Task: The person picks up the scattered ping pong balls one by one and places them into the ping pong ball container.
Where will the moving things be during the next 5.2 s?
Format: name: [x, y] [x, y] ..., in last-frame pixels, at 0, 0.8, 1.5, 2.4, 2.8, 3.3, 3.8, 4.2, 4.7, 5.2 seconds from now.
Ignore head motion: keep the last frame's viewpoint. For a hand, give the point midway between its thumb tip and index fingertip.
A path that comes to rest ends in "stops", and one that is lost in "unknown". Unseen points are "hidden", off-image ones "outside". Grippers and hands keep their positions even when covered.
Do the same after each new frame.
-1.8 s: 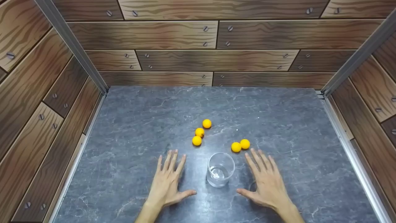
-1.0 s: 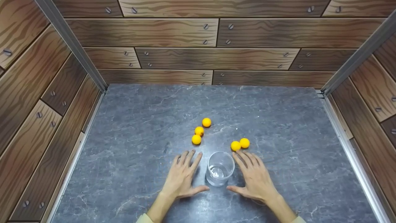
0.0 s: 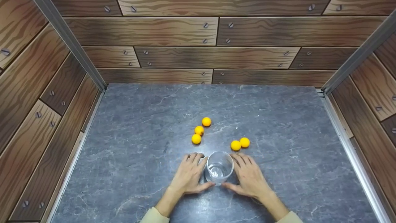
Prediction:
right hand: [229, 170] [225, 172] [229, 172] [242, 156] [242, 150] [240, 148] stops

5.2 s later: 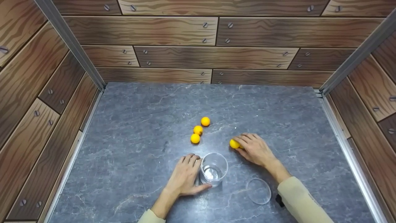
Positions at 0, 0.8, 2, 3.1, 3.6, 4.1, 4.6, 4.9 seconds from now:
orange ping pong ball: [235, 143] [236, 142] [233, 144] [220, 160] [216, 165] [216, 176] stops
right hand: [239, 146] [241, 144] [238, 147] [226, 161] [221, 166] stops

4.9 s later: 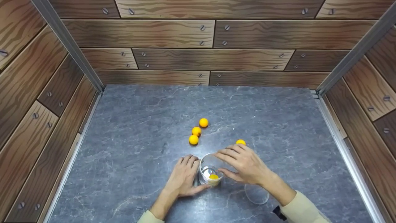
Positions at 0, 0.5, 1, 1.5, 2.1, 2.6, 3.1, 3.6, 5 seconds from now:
right hand: [221, 164] [230, 159] [237, 153] [239, 149] [243, 146] stops

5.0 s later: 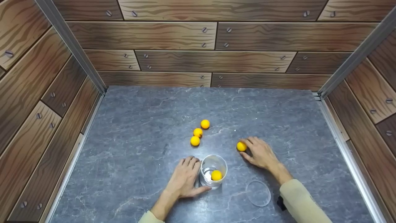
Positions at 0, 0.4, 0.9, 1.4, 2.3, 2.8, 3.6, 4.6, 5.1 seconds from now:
orange ping pong ball: [242, 146] [242, 146] [240, 146] [240, 145] [235, 145] [232, 144] [230, 146] [219, 159] [215, 163]
right hand: [244, 148] [244, 149] [244, 148] [242, 148] [238, 147] [236, 147] [234, 148] [222, 161] [218, 166]

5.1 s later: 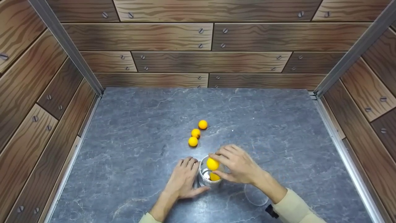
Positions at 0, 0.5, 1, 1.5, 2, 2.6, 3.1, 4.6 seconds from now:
orange ping pong ball: [213, 164] [212, 165] [205, 177] stops
left hand: [210, 176] [210, 176] [210, 176] [210, 176] [211, 175] [211, 176] [211, 175] [198, 162]

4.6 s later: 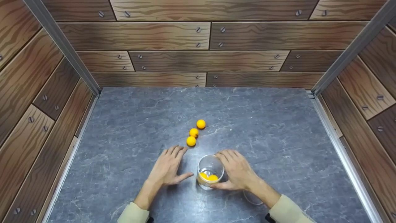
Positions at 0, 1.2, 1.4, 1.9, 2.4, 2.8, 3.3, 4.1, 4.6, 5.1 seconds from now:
left hand: [196, 162] [196, 147] [197, 146] [198, 144] [199, 143] [200, 145] [199, 145] [195, 146] stops

